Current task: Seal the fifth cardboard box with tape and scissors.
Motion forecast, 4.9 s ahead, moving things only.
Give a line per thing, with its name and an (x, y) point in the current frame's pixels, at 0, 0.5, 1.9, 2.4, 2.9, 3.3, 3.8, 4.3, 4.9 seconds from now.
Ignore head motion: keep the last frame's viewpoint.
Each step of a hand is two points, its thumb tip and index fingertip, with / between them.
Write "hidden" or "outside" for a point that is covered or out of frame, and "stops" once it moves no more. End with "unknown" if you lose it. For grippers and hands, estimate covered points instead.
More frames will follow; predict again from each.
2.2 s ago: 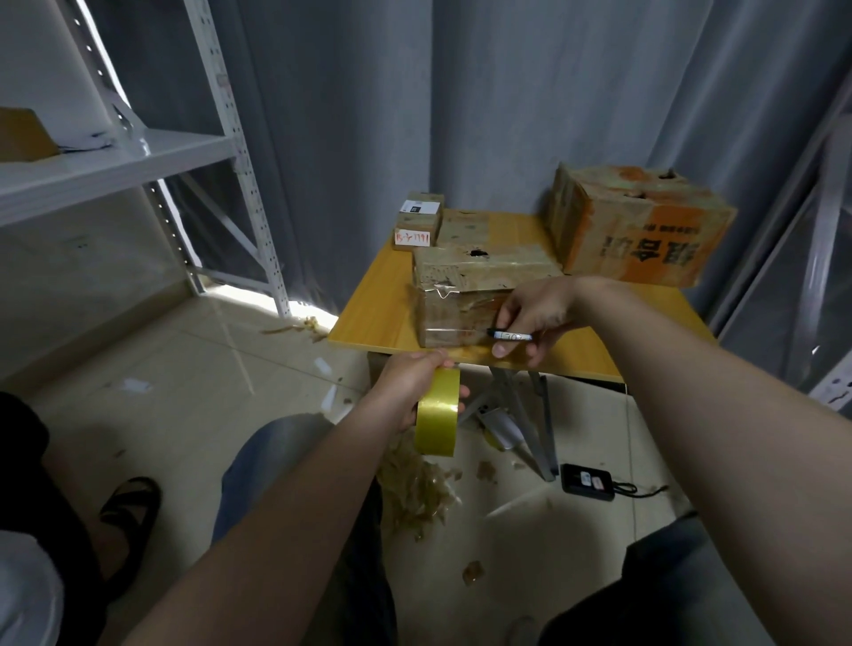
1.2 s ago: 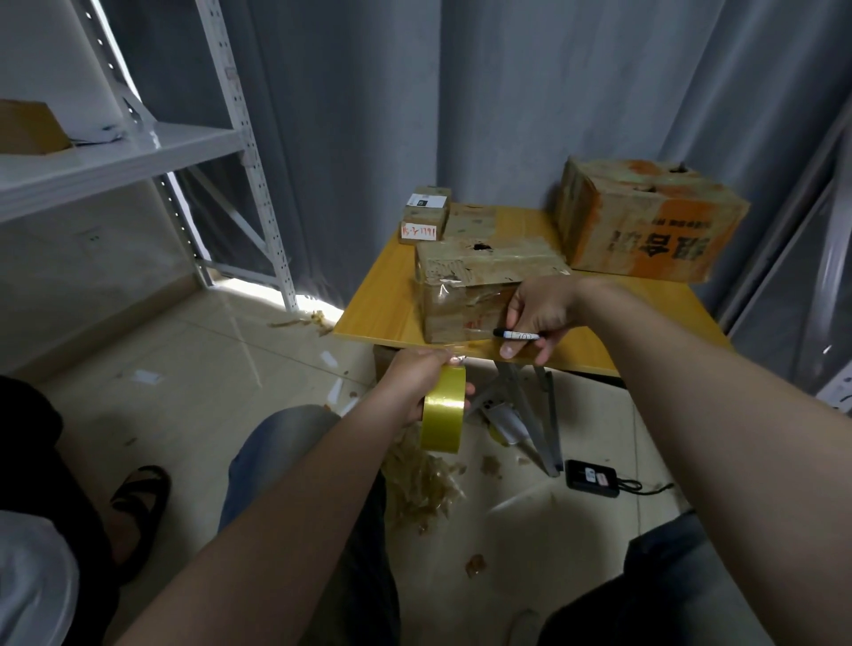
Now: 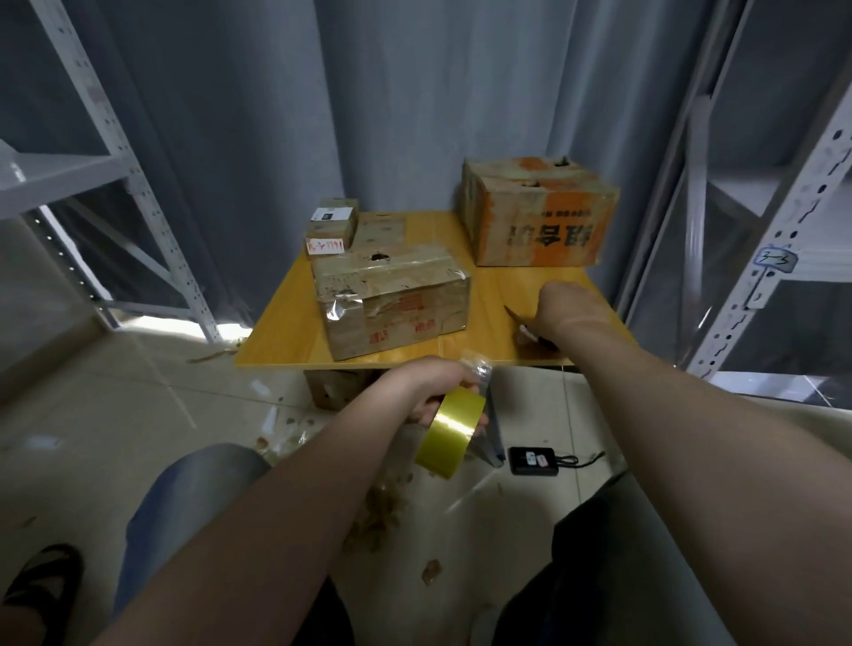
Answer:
yellow packing tape roll: (450, 432) (412, 450) (323, 380) (327, 363) (333, 371) (337, 403) (340, 371) (338, 368) (344, 374)
medium cardboard box with red print and a hole: (393, 298) (374, 301) (405, 293) stops
left hand: (481, 384)/(479, 395) (444, 407)/(443, 423) (341, 327)/(350, 331) (341, 305)/(350, 307) (344, 302)/(349, 310) (353, 335)/(355, 344) (347, 309)/(352, 335) (347, 310)/(348, 328) (351, 316)/(354, 335)
right hand: (526, 331)/(548, 322) (334, 222)/(352, 235) (342, 219)/(343, 225) (335, 293)/(339, 288) (333, 229)/(340, 239) (343, 175)/(351, 184) (352, 204)/(363, 210) (362, 238)/(377, 237) (337, 236)/(360, 257)

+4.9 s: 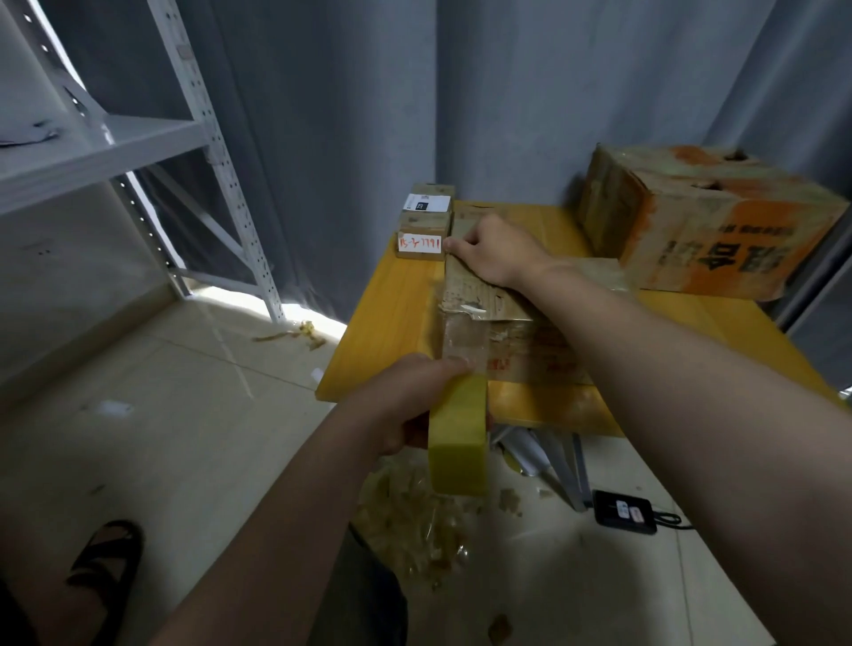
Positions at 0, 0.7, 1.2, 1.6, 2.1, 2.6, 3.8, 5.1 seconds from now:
yellow packing tape roll: (459, 434) (515, 464) (548, 472) (538, 477) (519, 469) (540, 464) (502, 456) (484, 419)
medium cardboard box with red print and a hole: (530, 321) (532, 324) (533, 335) (531, 334) (534, 336) (525, 322) (514, 304) (515, 312)
left hand: (474, 357)/(474, 381) (516, 389)/(524, 418) (530, 439)/(528, 442) (494, 396)/(405, 295) (478, 382)/(434, 285) (476, 357)/(422, 282) (449, 302)/(422, 315) (460, 324)/(446, 273)
right hand: (449, 239)/(477, 269) (500, 300)/(524, 337) (512, 416)/(511, 442) (517, 418)/(512, 433) (516, 430)/(500, 475) (531, 385)/(521, 445) (501, 380)/(492, 443) (481, 358)/(472, 398)

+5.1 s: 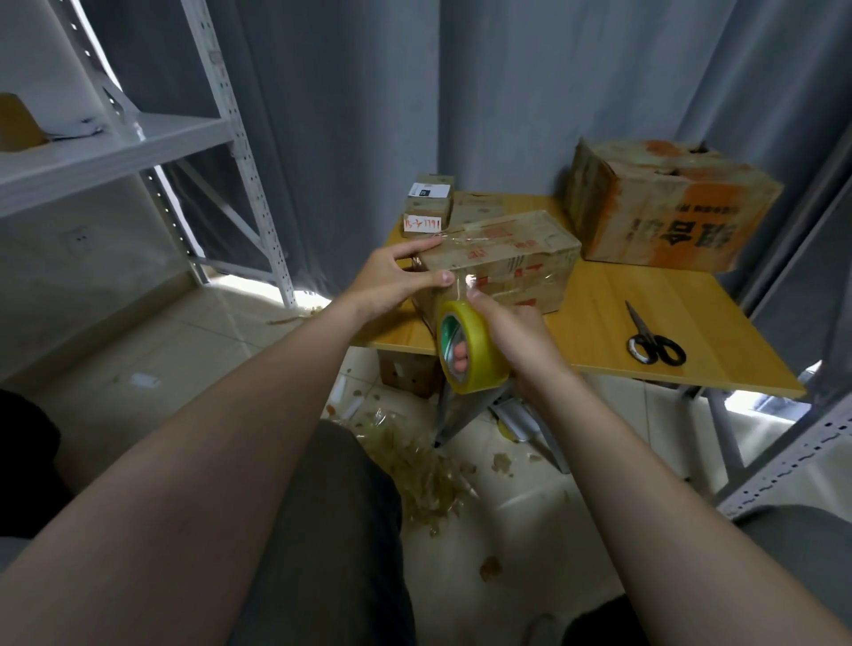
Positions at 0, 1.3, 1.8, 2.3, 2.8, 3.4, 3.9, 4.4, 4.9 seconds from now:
yellow packing tape roll: (470, 346) (488, 330) (492, 343) (480, 359) (477, 354) (472, 348) (479, 356) (484, 349) (484, 360)
medium cardboard box with red print and a hole: (497, 266) (486, 250) (484, 250) (487, 266) (489, 268) (488, 272) (487, 272) (487, 264) (485, 255)
left hand: (453, 275)/(443, 238) (433, 212)/(419, 247) (433, 216)/(417, 252) (423, 225)/(419, 273) (421, 224)/(400, 253) (458, 292)/(444, 247) (461, 264)/(426, 238) (448, 234)/(435, 247) (438, 223)/(427, 251)
right hand: (467, 297)/(461, 332) (497, 275)/(483, 318) (492, 288)/(486, 327) (475, 297)/(473, 339) (468, 294)/(463, 331) (476, 310)/(456, 335) (481, 305)/(464, 342) (480, 302)/(470, 334) (476, 305)/(474, 339)

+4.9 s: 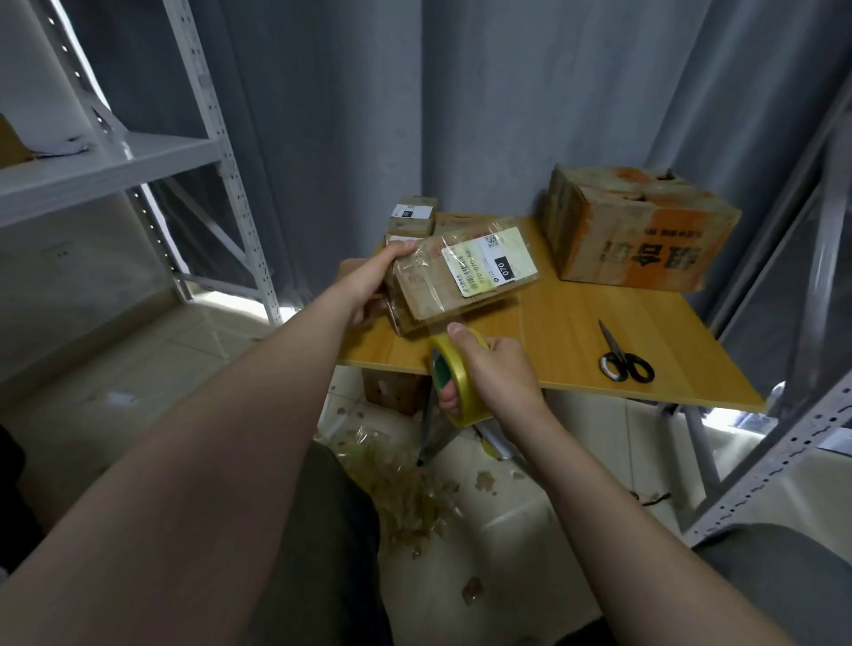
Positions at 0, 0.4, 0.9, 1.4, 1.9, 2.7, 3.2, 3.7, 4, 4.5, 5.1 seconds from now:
yellow packing tape roll: (458, 378) (449, 365) (462, 343) (454, 357) (463, 352) (483, 375) (472, 380) (453, 378) (451, 374) (433, 404) (421, 401)
medium cardboard box with red print and a hole: (461, 276) (470, 283) (467, 281) (474, 283) (484, 282) (475, 282) (462, 282) (470, 289) (476, 292) (489, 304) (482, 303)
left hand: (415, 245)/(405, 271) (411, 245)/(404, 294) (409, 248)/(398, 279) (411, 252)/(399, 266) (452, 296)/(441, 259) (437, 255)/(425, 260) (421, 252)/(399, 277) (421, 255)/(404, 264) (467, 306)/(442, 277) (448, 312)/(455, 263) (424, 336)/(414, 355)
right hand: (450, 324)/(449, 357) (456, 324)/(442, 353) (458, 287)/(455, 321) (451, 305)/(450, 339) (458, 296)/(456, 342) (474, 314)/(487, 362) (462, 314)/(472, 365) (453, 316)/(475, 358) (444, 318)/(439, 347) (429, 343)/(422, 375) (424, 348)/(426, 373)

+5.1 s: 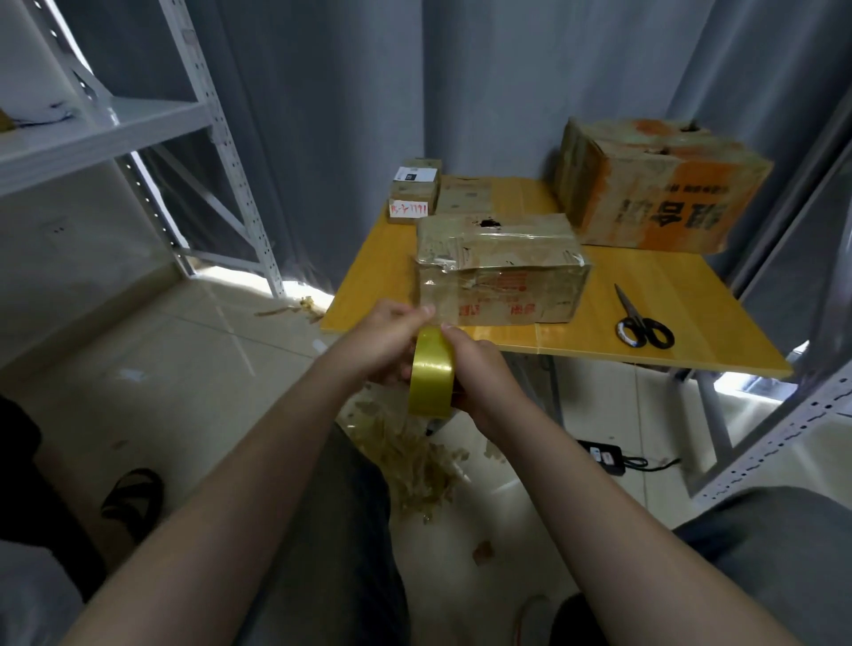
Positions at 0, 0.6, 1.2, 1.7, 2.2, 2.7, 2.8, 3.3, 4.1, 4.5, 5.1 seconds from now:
yellow packing tape roll: (431, 372) (455, 378) (462, 377) (444, 383) (439, 383) (439, 385) (440, 385) (443, 390) (471, 422) (504, 416) (528, 338)
black-handled scissors: (639, 322) (633, 307) (626, 322) (556, 329) (496, 320) (497, 323) (498, 323) (495, 333) (510, 348) (555, 305) (604, 325)
left hand: (433, 304)/(422, 325) (457, 321)/(459, 323) (444, 317)/(459, 327) (450, 326)/(449, 326) (445, 328)/(448, 332) (446, 331)/(449, 332) (446, 331)/(448, 332) (448, 333)/(452, 336) (475, 368)/(477, 371) (509, 359)/(515, 361) (533, 307)/(534, 274)
right hand: (433, 316)/(435, 343) (628, 316)/(636, 316) (625, 324)/(661, 340) (550, 361)/(550, 343) (500, 343)/(506, 331) (503, 346)/(514, 335) (502, 348)/(515, 337) (497, 360)/(507, 345) (518, 377)/(529, 355) (554, 320)/(563, 306) (594, 262)/(596, 284)

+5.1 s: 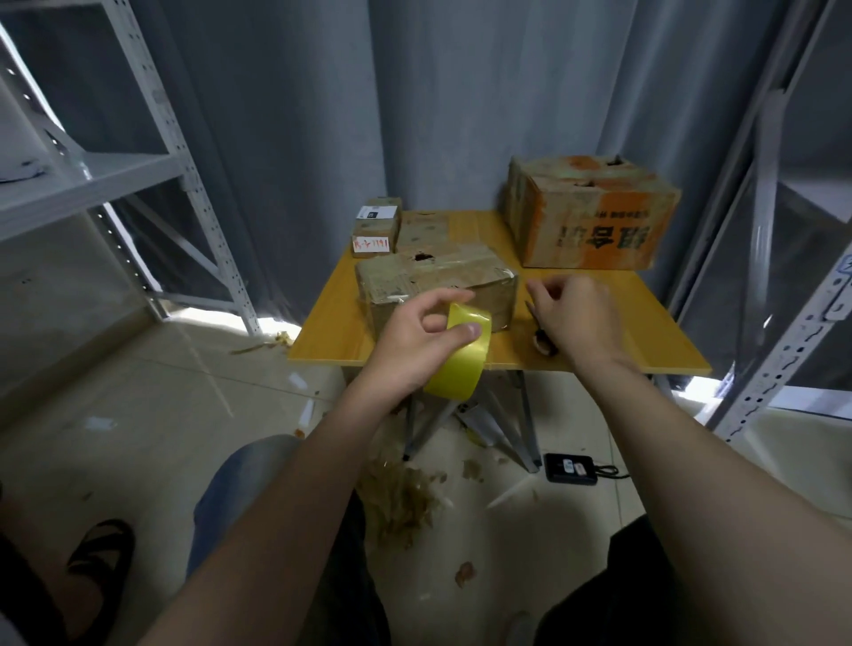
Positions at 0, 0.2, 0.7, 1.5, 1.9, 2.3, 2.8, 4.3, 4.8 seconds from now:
yellow packing tape roll: (459, 352) (443, 332) (434, 330) (464, 300) (556, 249) (581, 292) stops
black-handled scissors: (542, 338) (546, 336) (557, 330) stops
medium cardboard box with red print and a hole: (435, 282) (435, 282) (435, 282) (435, 282) (435, 282) (447, 286) (417, 208) (426, 203) (440, 194)
left hand: (472, 326)/(471, 297) (455, 305)/(448, 274) (446, 299)/(424, 273) (474, 270)/(437, 240) (544, 247)/(533, 238) (454, 295)/(444, 232) (432, 208)/(380, 201) (408, 216)/(394, 211) (460, 208)/(402, 199)
right hand: (529, 283)/(534, 303) (446, 279)/(448, 275) (437, 273)/(440, 280) (475, 237)/(491, 226) (548, 231)/(589, 202) (561, 293)/(574, 265) (456, 184)/(478, 198) (476, 192)/(466, 213) (470, 203)/(485, 217)

